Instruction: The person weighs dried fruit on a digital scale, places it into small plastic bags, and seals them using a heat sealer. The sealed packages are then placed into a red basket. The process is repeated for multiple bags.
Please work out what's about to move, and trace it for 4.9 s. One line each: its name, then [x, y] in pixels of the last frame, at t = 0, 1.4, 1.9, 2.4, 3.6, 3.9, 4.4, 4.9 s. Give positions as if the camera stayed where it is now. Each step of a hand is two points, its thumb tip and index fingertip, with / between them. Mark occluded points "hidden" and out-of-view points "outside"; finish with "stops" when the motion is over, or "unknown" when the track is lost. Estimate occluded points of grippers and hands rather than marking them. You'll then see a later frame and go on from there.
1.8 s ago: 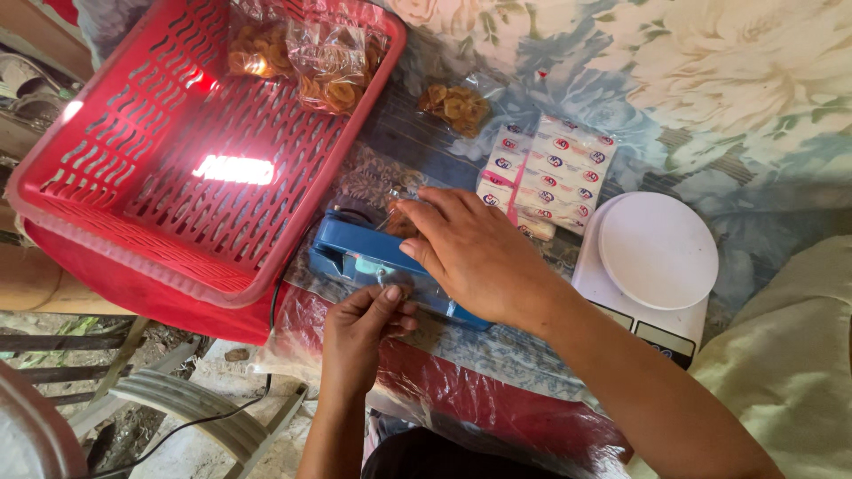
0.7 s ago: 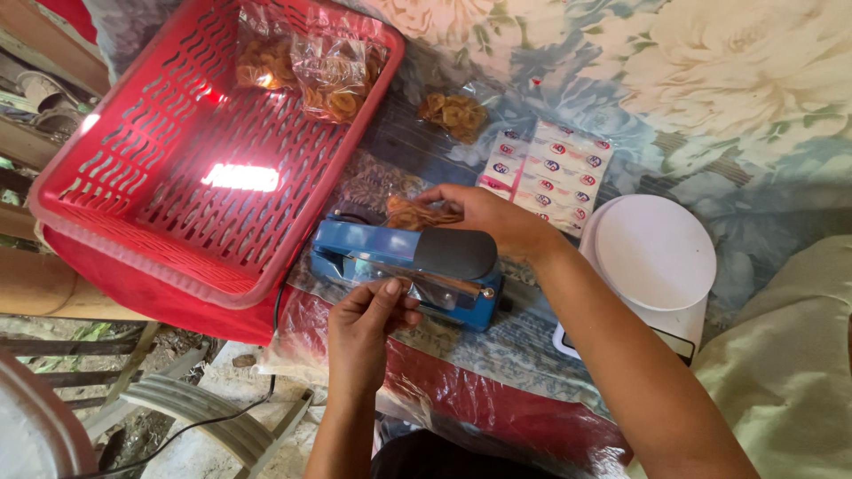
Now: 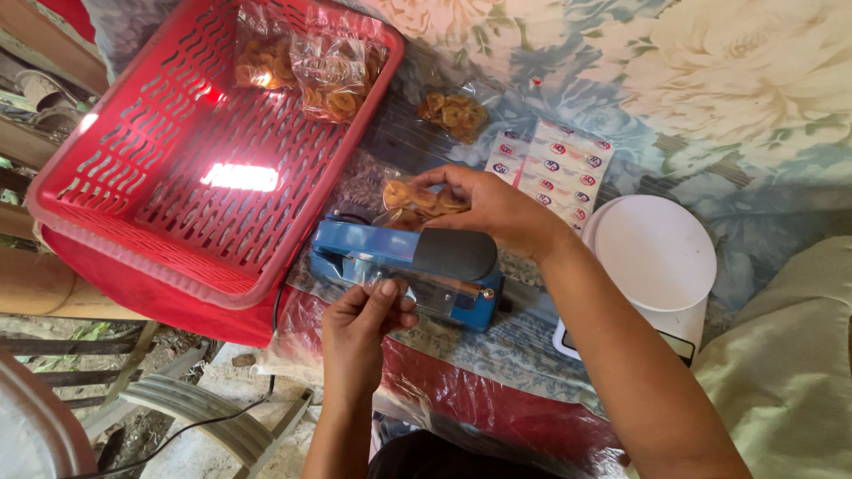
clear bag filled with dried fruit: [418, 205] hidden hidden [400, 236] stops
blue heat sealer: [406, 270] [380, 267] [385, 267] [389, 270] [398, 264] stops
right hand: [429, 228]/[414, 189] [359, 244]/[345, 200] [395, 256]/[375, 225] [418, 253]/[392, 224] [451, 257]/[398, 216] stops

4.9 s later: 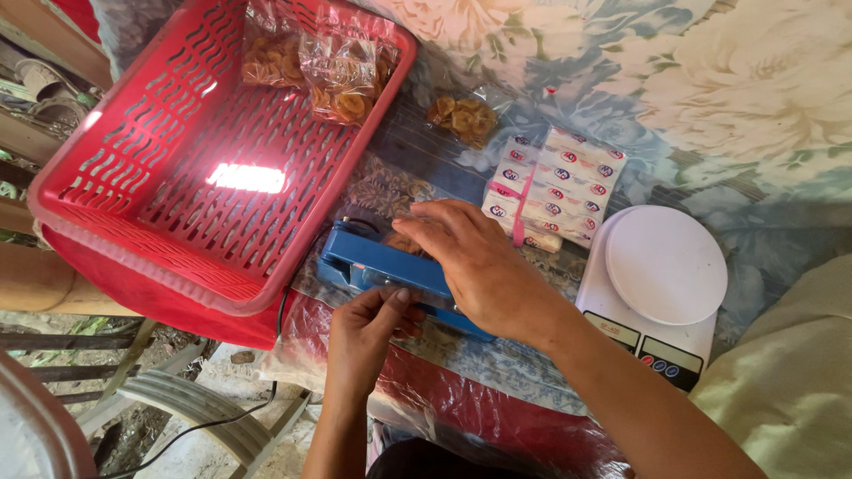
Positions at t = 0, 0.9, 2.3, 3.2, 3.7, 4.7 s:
clear bag filled with dried fruit: [401, 243] [397, 239] [416, 231] [514, 182] [476, 120] [390, 131]
left hand: [401, 293]/[412, 301] [398, 290]/[413, 294] [392, 285]/[408, 290] [300, 217]/[296, 170] [465, 132]/[478, 115] [367, 116]/[374, 111]
right hand: [451, 264]/[400, 225] [442, 265]/[399, 225] [446, 308]/[441, 285] [576, 146]/[566, 147] [550, 97]/[518, 79] [415, 136]/[408, 101]

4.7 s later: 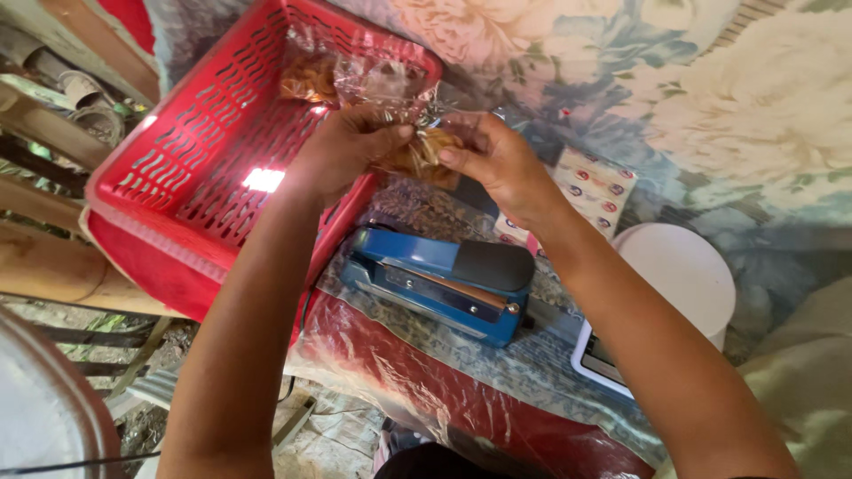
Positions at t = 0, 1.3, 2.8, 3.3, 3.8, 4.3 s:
small clear plastic bag: hidden hidden hidden [783, 366] [789, 408] [796, 372]
left hand: [405, 132]/[411, 128] [288, 50]/[274, 41] [648, 363]/[645, 328] [724, 335]/[718, 302] [793, 394]/[781, 393] [798, 383]/[772, 381]
right hand: [446, 151]/[441, 122] [472, 141]/[463, 133] [604, 283]/[603, 274] [794, 377]/[793, 366] [844, 421]/[848, 393] outside

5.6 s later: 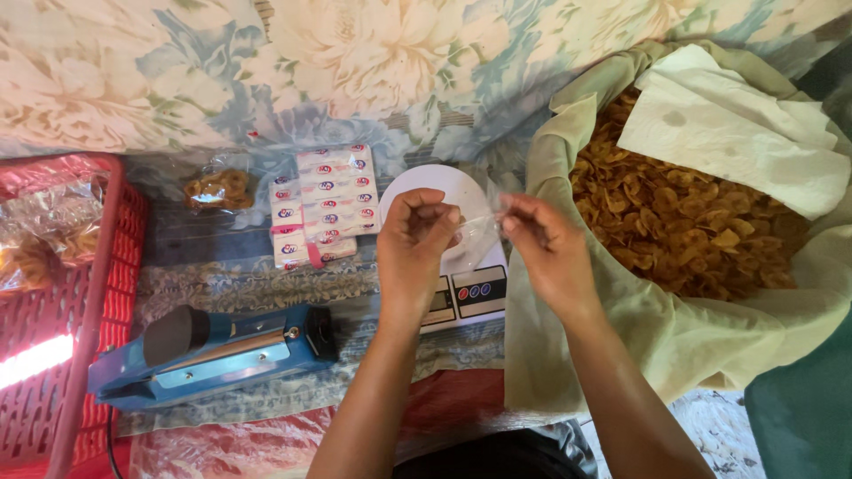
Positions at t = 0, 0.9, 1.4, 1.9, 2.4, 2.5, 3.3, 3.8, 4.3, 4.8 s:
small clear plastic bag: [477, 226] [509, 197] [508, 203] [506, 194] [511, 194] [509, 191] [504, 195] [493, 202] stops
small dried fruit slice: hidden hidden hidden hidden [688, 200] [685, 196] [579, 203] [495, 209] stops
left hand: [455, 214]/[443, 200] [489, 221]/[496, 192] [508, 211]/[495, 212] [504, 189]/[486, 191] [507, 188]/[487, 200] [506, 189]/[486, 198] [498, 178]/[492, 178] [490, 175]/[489, 177] [496, 179]/[489, 189] [496, 182]/[488, 182]
right hand: [505, 221]/[503, 197] [517, 200]/[515, 170] [582, 195]/[586, 182] [669, 212]/[707, 176] [695, 200]/[702, 182] [692, 194]/[700, 177] [524, 195]/[522, 180] [610, 148]/[608, 137] [664, 200]/[673, 168] [621, 181]/[607, 169]

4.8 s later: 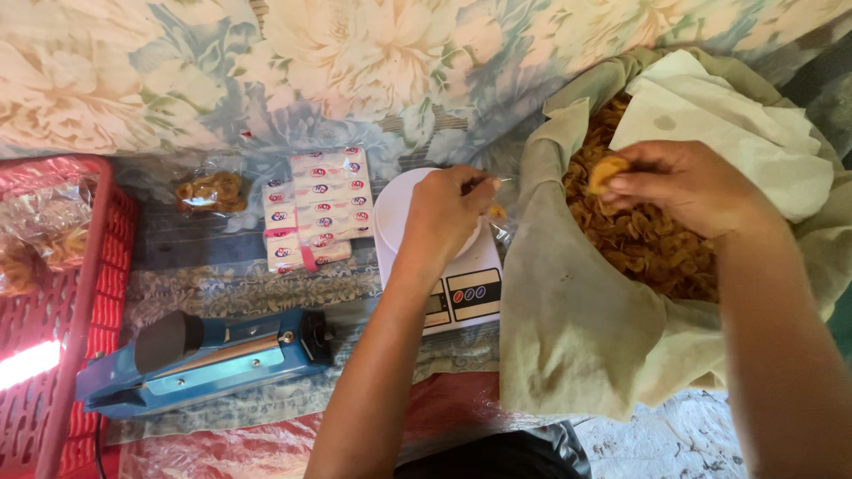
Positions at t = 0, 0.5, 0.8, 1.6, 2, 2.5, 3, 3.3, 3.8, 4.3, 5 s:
small clear plastic bag: [497, 202] [483, 197] [460, 201] [468, 181] [482, 181] [484, 180] [490, 181] [489, 183] [483, 183] stops
yellow dried fruit slice: [606, 173] [483, 201] [481, 197] [475, 187] stops
left hand: [496, 180]/[488, 181] [475, 173]/[478, 181] [456, 170]/[465, 176] [450, 163]/[455, 166] [466, 175]/[471, 179] [462, 177]/[468, 181] [469, 180]/[474, 185] [467, 186]/[470, 191] [464, 183]/[469, 190] stops
right hand: [618, 181]/[605, 169] [507, 205]/[500, 194] [476, 194]/[470, 182] [684, 194]/[685, 186] [636, 241]/[626, 207] [654, 229]/[643, 210] [659, 182]/[658, 164] [701, 228]/[744, 209] [668, 194]/[684, 189] [641, 197]/[637, 179] [625, 206]/[617, 178]

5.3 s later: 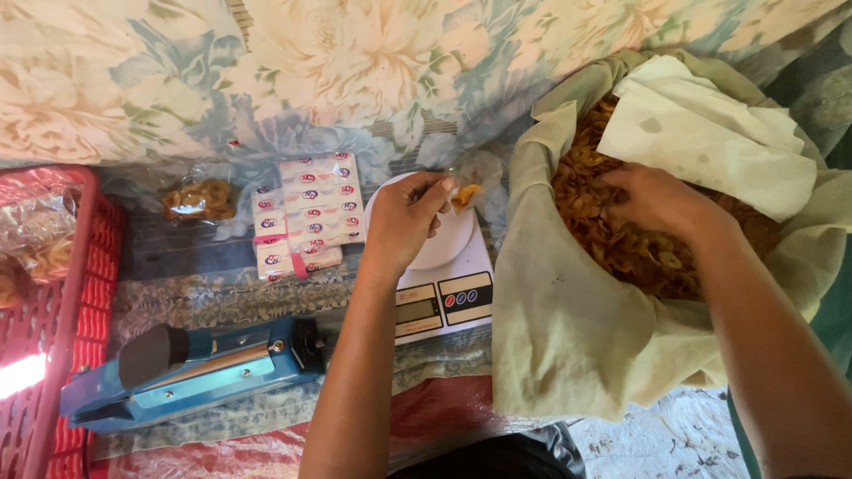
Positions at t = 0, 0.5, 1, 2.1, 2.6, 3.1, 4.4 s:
small clear plastic bag: [469, 184] [467, 184] [458, 186] [419, 187] [429, 193] [446, 197] [445, 199]
yellow dried fruit slice: hidden [615, 212] [601, 171] hidden hidden hidden hidden
left hand: [447, 184]/[453, 188] [447, 184]/[452, 189] [437, 186]/[444, 188] [404, 175]/[416, 177] [412, 177]/[411, 172] [432, 174]/[434, 178] [426, 178]/[425, 178]
right hand: [613, 212]/[603, 179] [619, 199]/[618, 182] [608, 173]/[596, 152] [416, 167]/[404, 160] [545, 131]/[535, 114] [612, 211]/[608, 184] [602, 188]/[596, 182]

